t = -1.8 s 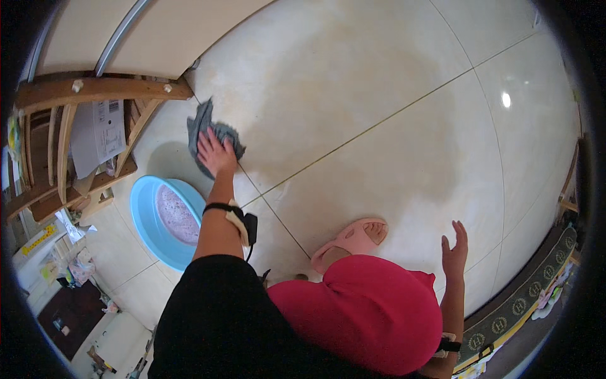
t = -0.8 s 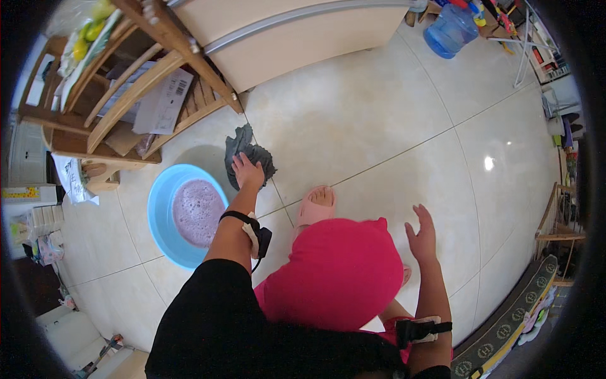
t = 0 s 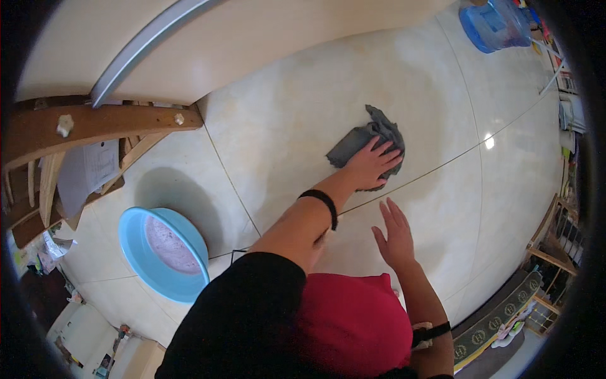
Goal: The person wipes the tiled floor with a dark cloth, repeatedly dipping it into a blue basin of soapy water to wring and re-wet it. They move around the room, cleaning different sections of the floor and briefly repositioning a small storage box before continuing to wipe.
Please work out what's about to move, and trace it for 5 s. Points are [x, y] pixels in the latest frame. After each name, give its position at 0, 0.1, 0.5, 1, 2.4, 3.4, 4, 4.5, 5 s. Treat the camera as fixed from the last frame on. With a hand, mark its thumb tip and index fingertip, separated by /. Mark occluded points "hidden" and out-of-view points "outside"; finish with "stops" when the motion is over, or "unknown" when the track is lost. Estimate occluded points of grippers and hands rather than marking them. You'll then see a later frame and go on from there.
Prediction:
dark gray cloth: [369, 144] [370, 125] [222, 148] [263, 167] [308, 182] stops
blue plastic basin: [165, 253] [165, 253] [165, 253] [165, 253] [165, 253] [165, 253] [165, 253] [159, 239] [149, 231]
left hand: [387, 180]/[401, 155] [390, 161]/[397, 132] [241, 155]/[215, 141] [292, 188]/[284, 161] [172, 230]/[154, 210] [121, 266]/[97, 252] [166, 247]/[167, 242] [146, 236]/[147, 233] [133, 237]/[133, 234]
right hand: [375, 229]/[382, 202] [388, 230]/[396, 204] [388, 219]/[397, 194] [378, 234]/[388, 212] [336, 362]/[364, 359] outside [331, 374]/[357, 371] [324, 369]/[350, 368] [313, 363]/[339, 362]

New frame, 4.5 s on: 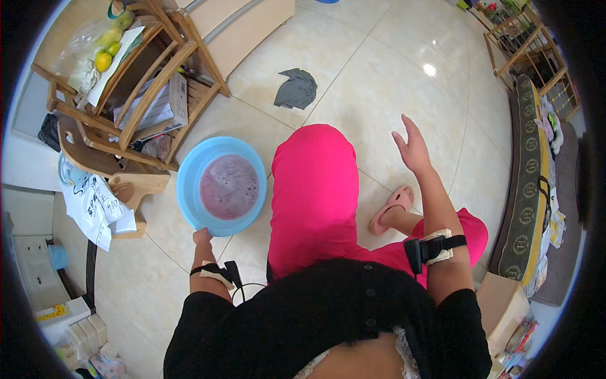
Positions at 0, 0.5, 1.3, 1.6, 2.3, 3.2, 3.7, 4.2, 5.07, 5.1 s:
dark gray cloth: [296, 89] [296, 89] [296, 89] [296, 89] [295, 89] [343, 111] [342, 120] [260, 117] stops
blue plastic basin: [222, 186] [208, 208] [203, 221] [194, 203] stops
left hand: [206, 226]/[206, 229] [192, 246]/[191, 248] [180, 252]/[176, 256] [142, 175]/[132, 175] [309, 103]/[302, 93] [356, 123]/[352, 108] [342, 131]/[345, 115] [274, 118]/[258, 110] [273, 122]/[263, 111] [266, 121]/[253, 113]
right hand: [394, 133]/[404, 115] [382, 136]/[391, 117] [378, 136]/[387, 117] [375, 136]/[384, 120] [383, 146]/[390, 134] [381, 144]/[388, 135] [390, 147]/[397, 137] [382, 147]/[390, 138] [377, 153]/[386, 141] [373, 153]/[382, 140]

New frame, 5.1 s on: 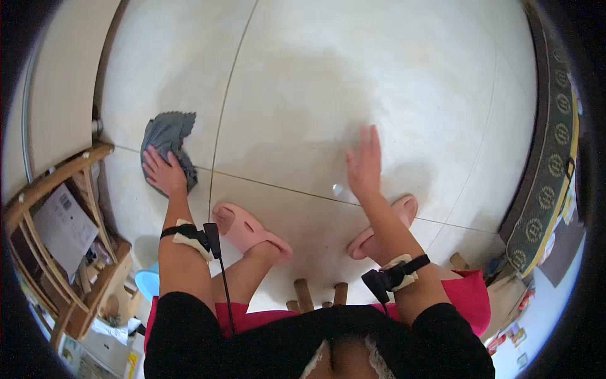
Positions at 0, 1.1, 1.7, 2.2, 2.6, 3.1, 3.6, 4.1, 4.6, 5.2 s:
dark gray cloth: [169, 144] [332, 82] [461, 147] [397, 53] [448, 53] [472, 138] [308, 140] [313, 173] [310, 150] [420, 209]
left hand: [171, 151]/[150, 148] [250, 103]/[229, 87] [304, 100]/[285, 77] [308, 118]/[288, 96] [305, 105]/[289, 81] [324, 110]/[305, 86] [265, 133]/[240, 106] [300, 172]/[277, 146] [318, 157]/[311, 131] [422, 226]/[438, 213]
right hand: [349, 153]/[364, 127] [289, 108]/[297, 74] [447, 145]/[464, 143] [352, 66]/[366, 44] [421, 49]/[434, 35] [464, 116]/[473, 128] [276, 184]/[280, 149] [394, 200]/[421, 172] [439, 199]/[465, 180] [442, 220]/[460, 218]

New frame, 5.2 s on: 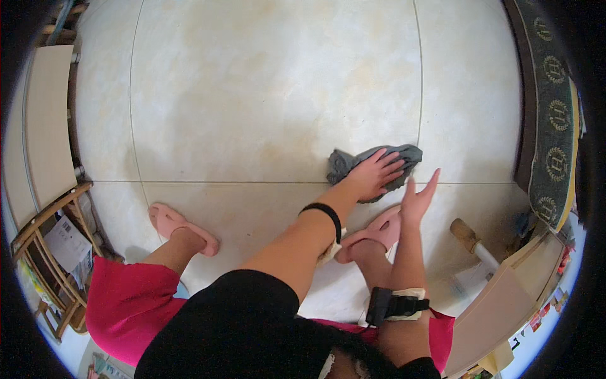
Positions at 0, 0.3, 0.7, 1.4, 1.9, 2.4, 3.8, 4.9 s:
dark gray cloth: [372, 170] [272, 135] [158, 164] [333, 128] [140, 146] [378, 146] [375, 174] [129, 186]
left hand: [384, 192]/[402, 169] [280, 153]/[280, 127] [159, 149]/[143, 158] [340, 142]/[348, 114] [144, 134]/[128, 140] [393, 173]/[405, 145] [383, 199]/[400, 180] [129, 167]/[119, 173]

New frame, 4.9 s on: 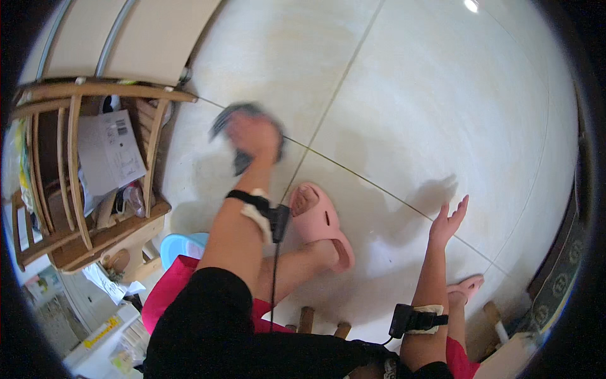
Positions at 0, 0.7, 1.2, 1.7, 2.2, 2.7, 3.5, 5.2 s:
dark gray cloth: [249, 135] [202, 160] [200, 157] [239, 138] [423, 204] [384, 247] [503, 371] [313, 323]
left hand: [258, 115]/[237, 112] [202, 149]/[184, 156] [200, 142]/[185, 145] [251, 120]/[226, 124] [430, 227]/[439, 205] [366, 259]/[373, 252] unknown

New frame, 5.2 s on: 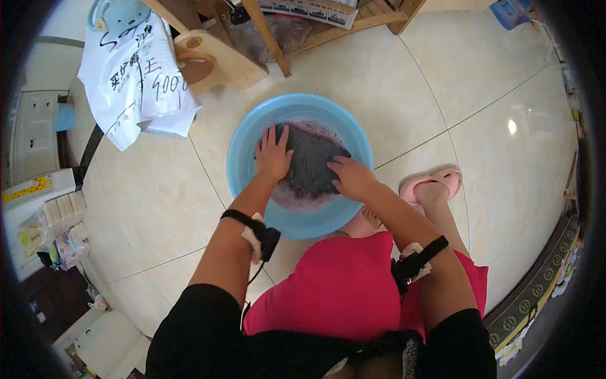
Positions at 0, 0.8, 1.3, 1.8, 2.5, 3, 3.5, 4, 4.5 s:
dark gray cloth: [308, 161] [315, 151] [338, 143] [359, 159] [337, 139] [346, 156] [365, 145] [340, 139] [358, 155]
blue plastic basin: [300, 165] [311, 147] [332, 145] stops
left hand: [292, 152]/[289, 132] [307, 156]/[294, 126] [326, 153]/[316, 125] [368, 141]/[368, 148] [324, 126]/[314, 115] [324, 163]/[325, 141] [387, 153]/[375, 161] [328, 134]/[315, 118] [366, 168]/[362, 160]
right hand: [336, 185]/[333, 169] [349, 145]/[346, 116] [351, 143]/[366, 123] [369, 129]/[353, 136] [371, 126]/[366, 134] [358, 136]/[365, 137] [365, 131]/[347, 132] [368, 133]/[366, 139] [366, 133]/[355, 140]

